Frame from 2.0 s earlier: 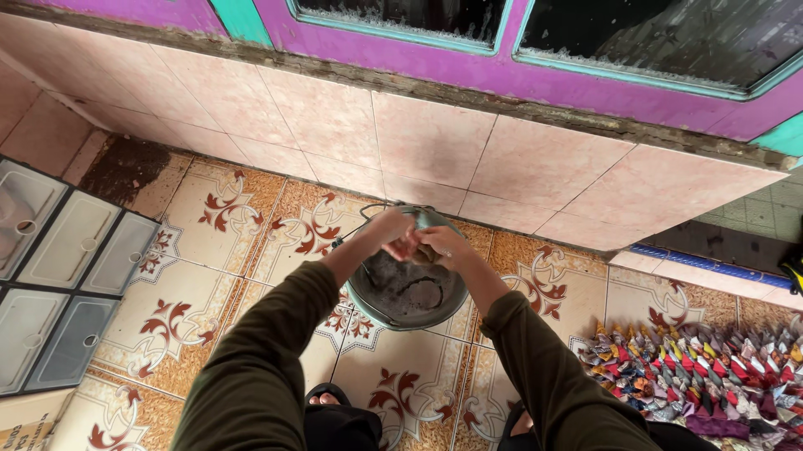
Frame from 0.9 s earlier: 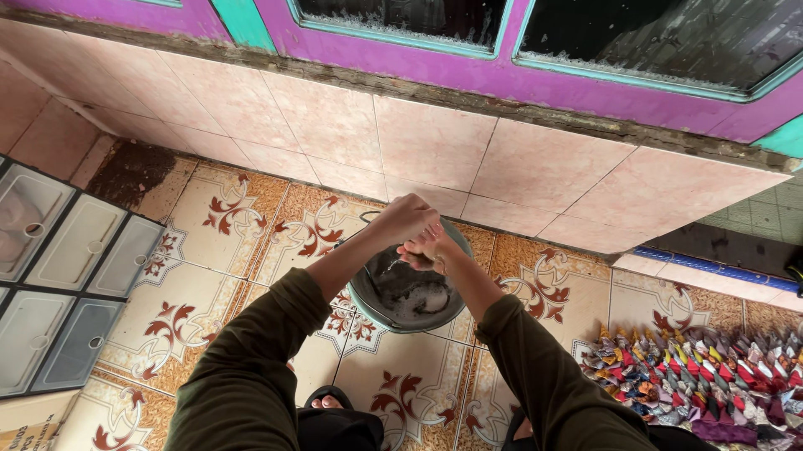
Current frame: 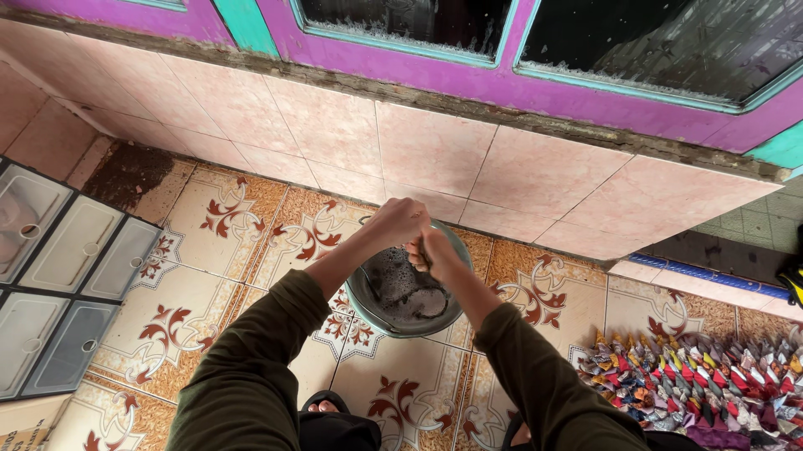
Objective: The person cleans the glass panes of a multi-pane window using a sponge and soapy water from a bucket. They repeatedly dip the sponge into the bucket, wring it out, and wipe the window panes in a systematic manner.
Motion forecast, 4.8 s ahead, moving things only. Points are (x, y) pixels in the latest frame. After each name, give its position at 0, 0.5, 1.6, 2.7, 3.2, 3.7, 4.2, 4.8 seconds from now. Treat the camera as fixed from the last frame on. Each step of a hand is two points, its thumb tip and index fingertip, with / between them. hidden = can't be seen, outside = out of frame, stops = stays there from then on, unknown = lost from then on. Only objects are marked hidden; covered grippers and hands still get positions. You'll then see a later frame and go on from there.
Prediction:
tan mesh sponge: (423, 249) (421, 237) outside outside outside outside (333, 3) (344, 22)
left hand: (424, 222)/(422, 230) (419, 239)/(418, 222) outside outside outside outside (351, 19)/(353, 11) outside
right hand: (422, 224)/(411, 230) (425, 220)/(417, 224) (461, 112)/(486, 39) (461, 136)/(472, 57) (461, 136)/(474, 56) (458, 137)/(472, 61) (457, 143)/(467, 68) (456, 143)/(476, 75)

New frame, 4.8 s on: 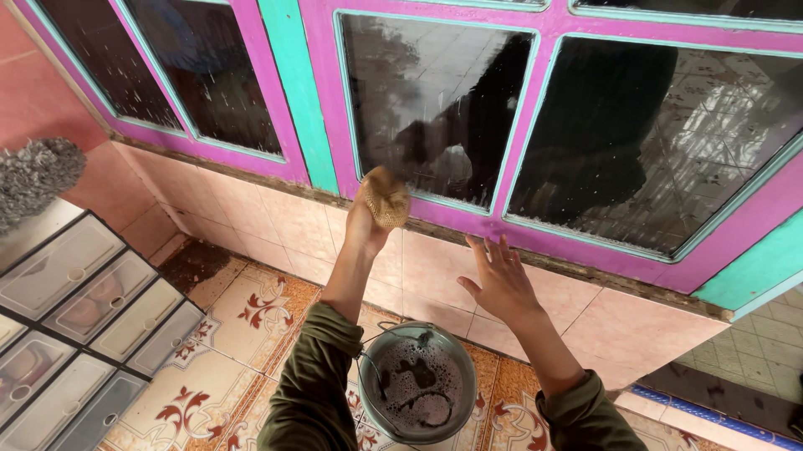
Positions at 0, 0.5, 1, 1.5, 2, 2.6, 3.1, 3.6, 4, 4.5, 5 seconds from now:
tan mesh sponge: (386, 198) (373, 91) (492, 112) (478, 205) (393, 181) (377, 238) (435, 346) (417, 386) (424, 358) (449, 351) (446, 342)
left hand: (367, 180)/(381, 170) (374, 85)/(366, 78) (487, 118)/(495, 102) (485, 218)/(487, 208) (406, 196)/(406, 189) (380, 214)/(384, 220) (431, 331)/(437, 333) (418, 393)/(426, 382) (424, 342)/(429, 343) (457, 338)/(459, 335) (462, 330)/(461, 324)
right hand: (457, 279)/(471, 235) (457, 278)/(473, 237) (461, 277)/(474, 238) (459, 286)/(473, 252) (455, 294)/(466, 262) (465, 305)/(475, 275) (462, 346)/(469, 330) (432, 375)/(439, 375) (435, 343)/(427, 355) (445, 333)/(421, 345) (437, 341)/(423, 346)

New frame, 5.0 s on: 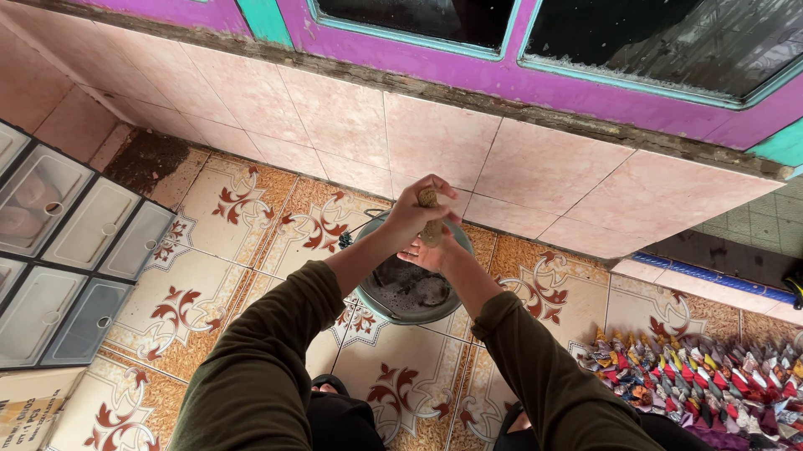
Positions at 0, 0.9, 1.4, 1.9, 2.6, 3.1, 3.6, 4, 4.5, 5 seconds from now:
tan mesh sponge: (430, 219) (424, 238) (403, 270) (423, 234) (445, 224) (435, 232) (433, 235) (423, 209) outside outside
left hand: (448, 206)/(447, 200) (441, 198)/(431, 224) (412, 272)/(417, 260) (436, 229)/(437, 220) (458, 187)/(443, 226) (455, 205)/(438, 239) (454, 201)/(441, 223) (421, 210)/(413, 194) outside outside
right hand: (420, 217)/(405, 223) (426, 226)/(422, 232) (435, 220)/(430, 229) (427, 224)/(420, 229) (430, 216)/(412, 223) (430, 213)/(410, 222) (428, 220)/(413, 237) (421, 224)/(424, 234) (408, 226)/(406, 231) (409, 218)/(406, 224)

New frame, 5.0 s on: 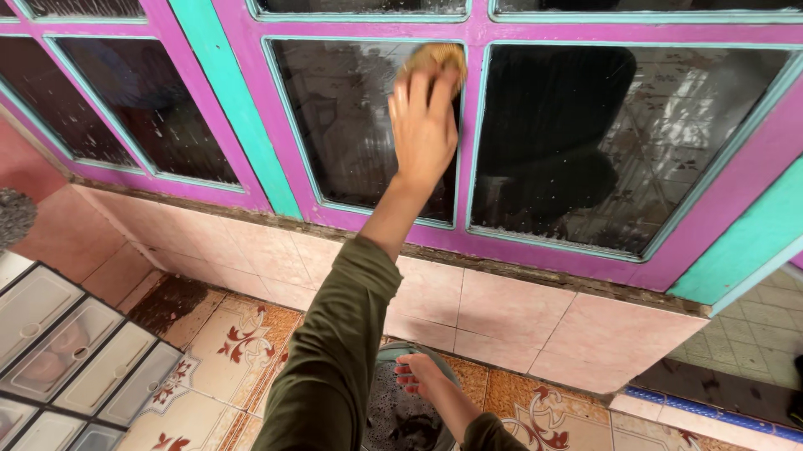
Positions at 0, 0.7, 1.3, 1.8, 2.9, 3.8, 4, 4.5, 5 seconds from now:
tan mesh sponge: (437, 68) (435, 139) (313, 147) (438, 187) (325, 207) (431, 95) (446, 151) (442, 225) (434, 80)
left hand: (445, 105)/(453, 72) (485, 174)/(457, 127) (359, 154)/(324, 135) (491, 216)/(451, 178) (334, 225)/(334, 208) (440, 122)/(439, 98) (450, 171)/(456, 152) (438, 229)/(447, 223) (474, 121)/(461, 77)

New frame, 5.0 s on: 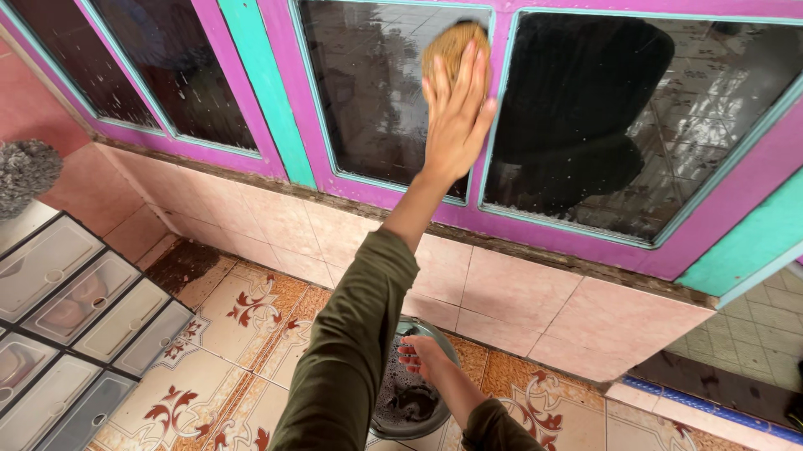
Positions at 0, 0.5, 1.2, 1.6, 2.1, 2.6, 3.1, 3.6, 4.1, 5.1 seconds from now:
tan mesh sponge: (455, 55) (319, 46) (352, 167) (441, 205) (414, 196) (309, 182) (422, 208) (547, 265) (452, 292) (414, 359)
left hand: (493, 99)/(483, 53) (371, 56)/(331, 30) (390, 176)/(357, 158) (452, 217)/(445, 203) (418, 214)/(421, 206) (324, 182)/(307, 176) (425, 218)/(425, 205) (537, 270)/(542, 268) (444, 277)/(454, 274) (417, 342)/(421, 350)
right hand: (405, 339)/(402, 342) (403, 342)/(401, 345) (403, 344)/(402, 348) (402, 337)/(395, 345) (400, 349)/(398, 351) (403, 347)/(400, 352) (405, 339)/(398, 345) (409, 342)/(401, 346) (422, 355)/(416, 359) (430, 359)/(424, 365)

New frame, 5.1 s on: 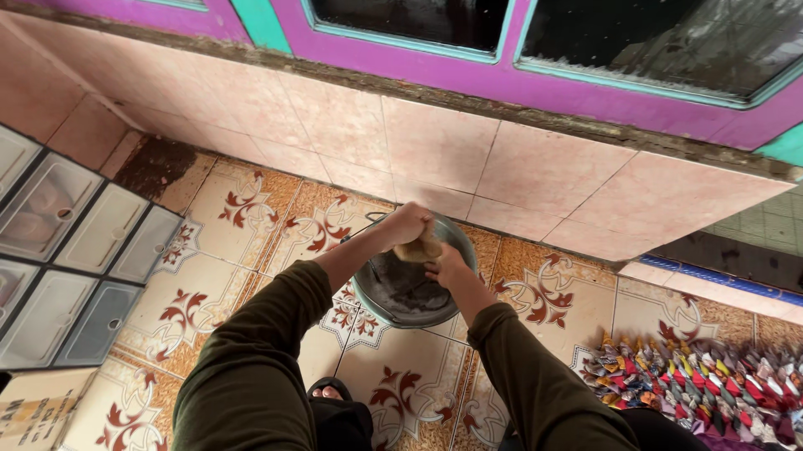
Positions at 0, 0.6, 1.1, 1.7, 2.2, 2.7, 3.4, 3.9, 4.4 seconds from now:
tan mesh sponge: (418, 244) (437, 228) (428, 263) (425, 261) (438, 243) (447, 253) (433, 263) (433, 246) (442, 255)
left hand: (421, 229)/(426, 237) (432, 216)/(442, 223) (429, 262)/(430, 249) (437, 242)/(439, 244) (461, 239)/(464, 244) (482, 227)/(454, 245) (434, 267)/(435, 258) (460, 243)/(456, 239) (482, 224)/(453, 244)
right hand: (434, 241)/(428, 247) (431, 239)/(417, 241) (441, 242)/(433, 244) (441, 248)/(430, 250) (441, 239)/(425, 244) (429, 228)/(415, 236) (444, 248)/(440, 251) (439, 236)/(429, 242) (438, 225)/(423, 234)

